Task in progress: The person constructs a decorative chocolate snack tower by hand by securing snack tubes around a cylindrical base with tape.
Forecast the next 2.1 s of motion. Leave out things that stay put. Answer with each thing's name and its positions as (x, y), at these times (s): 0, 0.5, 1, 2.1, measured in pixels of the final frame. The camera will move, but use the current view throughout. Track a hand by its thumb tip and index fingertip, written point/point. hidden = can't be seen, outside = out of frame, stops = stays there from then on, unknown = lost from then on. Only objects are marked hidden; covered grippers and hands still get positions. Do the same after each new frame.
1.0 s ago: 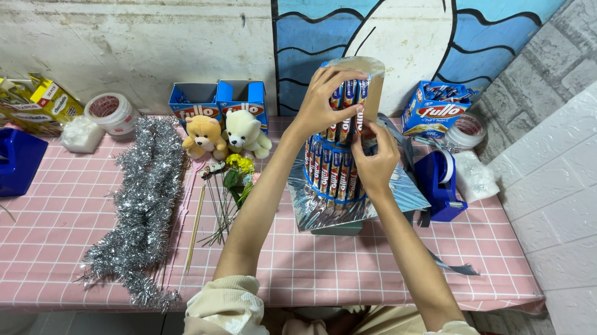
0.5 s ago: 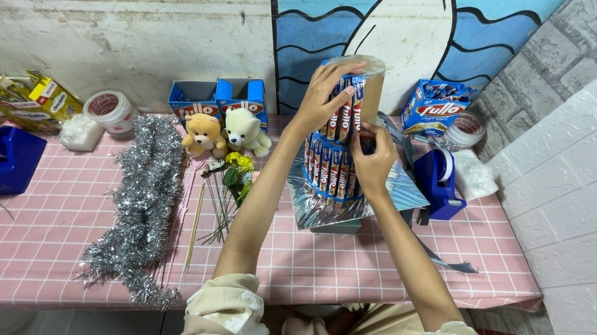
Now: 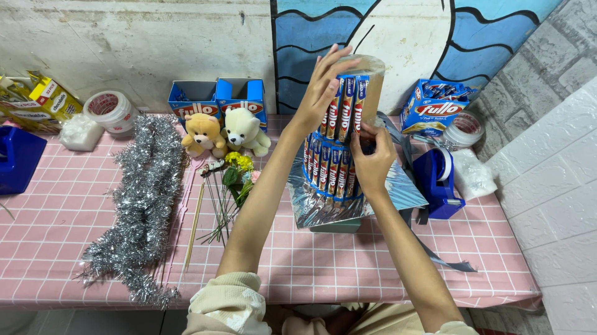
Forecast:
left hand: (336, 82)/(357, 62) (294, 95)/(301, 96) (302, 113)/(313, 116) (296, 125)/(316, 123)

